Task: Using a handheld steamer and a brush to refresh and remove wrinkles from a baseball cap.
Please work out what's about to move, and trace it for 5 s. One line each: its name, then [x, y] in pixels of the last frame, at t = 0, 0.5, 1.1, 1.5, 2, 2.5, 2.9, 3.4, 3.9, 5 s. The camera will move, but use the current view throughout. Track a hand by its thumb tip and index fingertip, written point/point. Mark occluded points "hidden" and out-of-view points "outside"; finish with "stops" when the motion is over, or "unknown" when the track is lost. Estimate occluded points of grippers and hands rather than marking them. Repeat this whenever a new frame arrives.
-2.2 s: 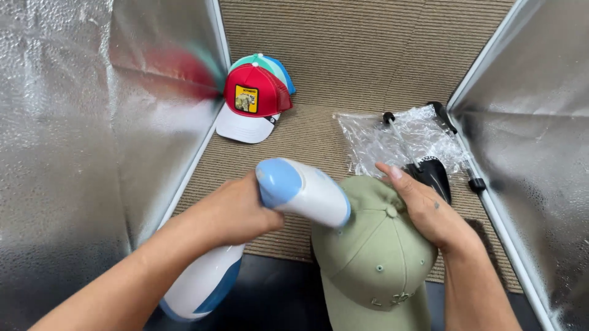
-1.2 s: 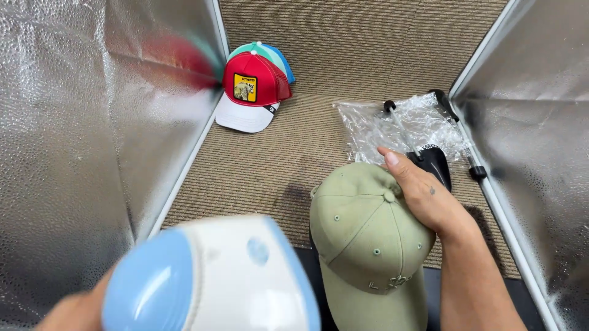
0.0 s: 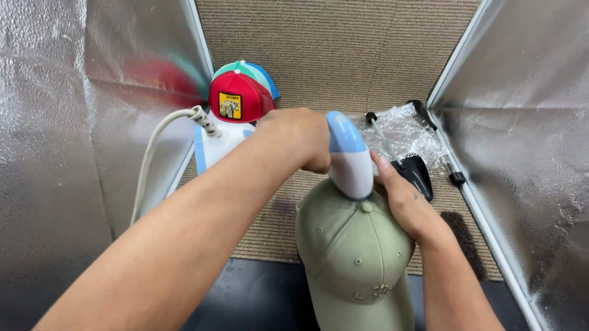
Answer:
white and blue handheld steamer: [322, 145] [274, 124] [322, 122] [265, 172] [269, 202] [261, 211] [251, 218] [297, 190] [199, 208] [275, 276]
olive green baseball cap: [354, 257] [351, 256] [352, 261] [352, 264] [336, 237] [328, 235] [329, 251] [340, 292] [329, 240] [334, 229]
left hand: [317, 161]/[311, 142] [322, 151]/[320, 136] [375, 176]/[368, 145] [272, 183]/[270, 149] [290, 202]/[286, 172] [263, 223]/[245, 190] [329, 204]/[332, 193] [362, 209]/[367, 185] [284, 189]/[293, 185] [281, 300]/[251, 270]
right hand: [368, 152]/[355, 148] [407, 187]/[407, 164] [374, 238]/[426, 192] [406, 248]/[394, 199] [366, 238]/[390, 191] [346, 145]/[342, 145] [329, 149]/[318, 145] [335, 167]/[324, 149] [341, 150]/[324, 148] [339, 149]/[324, 148]

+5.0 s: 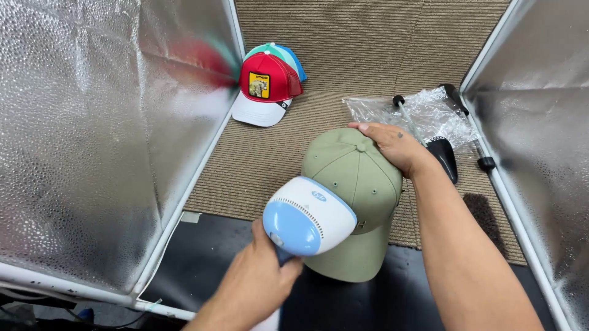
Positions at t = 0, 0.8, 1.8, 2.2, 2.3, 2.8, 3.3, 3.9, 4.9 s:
white and blue handheld steamer: [294, 239] [301, 233] [274, 242] [238, 221] [237, 231] [304, 191] [274, 219] [228, 208] [211, 147]
olive green baseball cap: [353, 202] [355, 208] [349, 207] [347, 206] [347, 205] [345, 224] [352, 207] stops
left hand: [299, 260]/[273, 233] [315, 247]/[281, 224] [270, 263]/[257, 227] [242, 248]/[222, 204] [245, 260]/[226, 213] [308, 214]/[288, 179] [277, 238]/[258, 201] [240, 220]/[217, 200] [235, 182]/[209, 164]
right hand: [362, 125]/[348, 126] [362, 128]/[349, 128] [364, 127]/[349, 126] [362, 127]/[348, 126] [362, 127]/[348, 126] [361, 127]/[348, 127] [362, 126]/[349, 125] [361, 128]/[349, 126] [364, 125]/[362, 124]

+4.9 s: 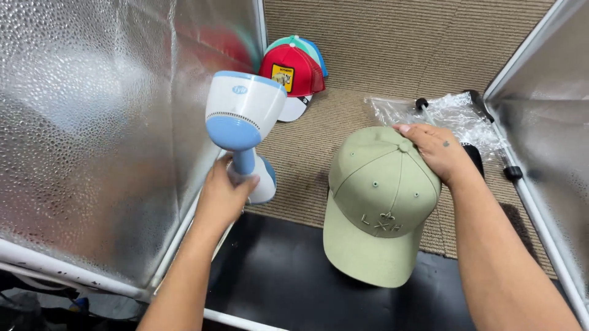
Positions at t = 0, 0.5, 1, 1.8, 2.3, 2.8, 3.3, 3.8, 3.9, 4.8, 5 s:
olive green baseball cap: [381, 206] [378, 208] [376, 202] [380, 204] [382, 231] [374, 250] [375, 246] [375, 251] [373, 254] [388, 267] [389, 264]
wooden bristle brush: [516, 225] [516, 225] [516, 225] [516, 225] [516, 225] [512, 230] [524, 211] [466, 189] [375, 213] [413, 167] [408, 148]
right hand: [400, 124]/[396, 124] [405, 126]/[401, 131] [412, 123]/[413, 137] [451, 185]/[433, 179] [455, 211]/[434, 193] [502, 232]/[537, 215] [533, 227]/[578, 214] [486, 205]/[486, 163] [397, 243]/[384, 209] [409, 170]/[409, 175] [424, 162]/[415, 143]

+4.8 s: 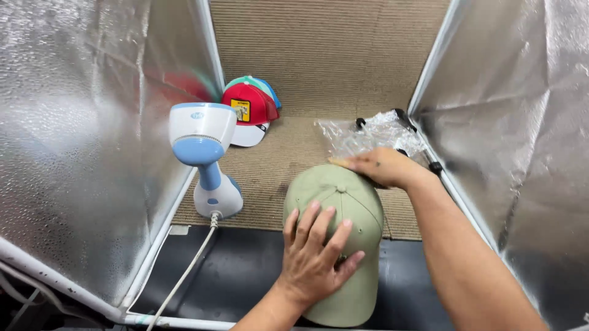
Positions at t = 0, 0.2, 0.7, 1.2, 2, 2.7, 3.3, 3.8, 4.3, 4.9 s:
wooden bristle brush: [350, 165] [340, 148] [364, 167] [390, 181] [350, 156] [360, 179] [355, 176] [344, 167] [363, 175] [367, 192]
left hand: [364, 254]/[349, 223] [362, 252]/[349, 222] [357, 246]/[346, 218] [298, 188]/[309, 172] [298, 190]/[297, 172] [292, 192]/[292, 180] [292, 191]/[294, 178] [327, 183]/[311, 157] [367, 183]/[349, 179] [365, 210]/[359, 191]
right hand: [342, 164]/[347, 171] [347, 153]/[342, 142] [367, 167]/[364, 171] [398, 178]/[391, 170] [353, 153]/[350, 150] [371, 185]/[363, 170] [370, 185]/[363, 167] [354, 178]/[356, 158] [335, 251]/[340, 227] [337, 244]/[342, 225]

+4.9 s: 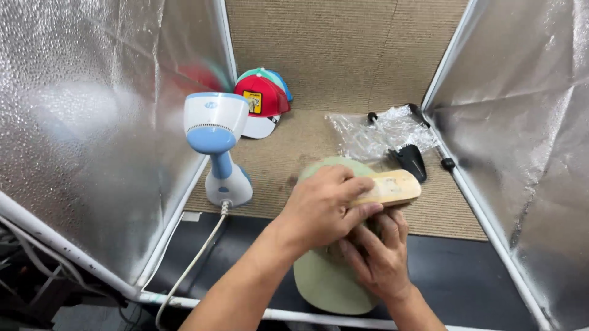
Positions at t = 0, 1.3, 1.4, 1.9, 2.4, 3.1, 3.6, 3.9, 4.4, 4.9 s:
olive green baseball cap: [336, 244] [343, 233] [345, 239] [344, 236] [343, 231] [346, 241] [346, 241] [346, 237] [345, 232] [345, 229]
wooden bristle brush: [379, 189] [282, 201] [305, 189] [299, 168] [289, 183] [321, 178] [339, 161] [377, 164] [387, 189] [332, 257]
left hand: [376, 207]/[371, 188] [280, 206]/[277, 205] [298, 201]/[292, 184] [296, 170]/[288, 177] [289, 175]/[276, 180] [335, 218]/[303, 183] [333, 222]/[296, 185] [328, 205]/[301, 184] [331, 164]/[339, 157] [326, 169]/[337, 162]
right hand: [346, 240]/[352, 222] [348, 161]/[338, 156] [346, 163]/[336, 158] [359, 163]/[348, 158] [374, 160]/[366, 152] [324, 191]/[318, 181] [344, 155]/[332, 148] [383, 163]/[386, 172] [390, 220]/[386, 204] [339, 279]/[333, 268]

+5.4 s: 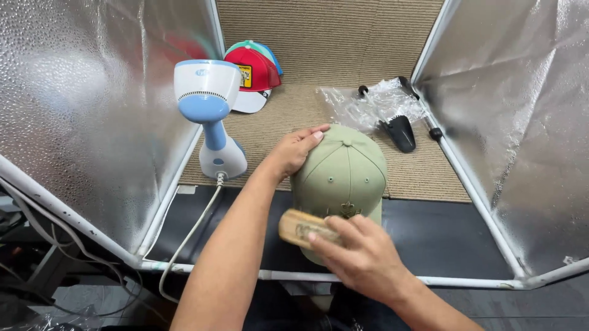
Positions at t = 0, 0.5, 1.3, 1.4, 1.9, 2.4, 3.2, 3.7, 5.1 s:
wooden bristle brush: [315, 232] [381, 240] [348, 248] [356, 209] [328, 217] [398, 150] [399, 192] [358, 170] [413, 164]
right hand: [317, 246]/[314, 240] [388, 264]/[383, 243] [359, 265]/[357, 253] [367, 225]/[362, 218] [338, 227]/[329, 224] [390, 170]/[402, 157] [398, 198]/[409, 194] [358, 199]/[367, 183] [427, 156]/[425, 160]

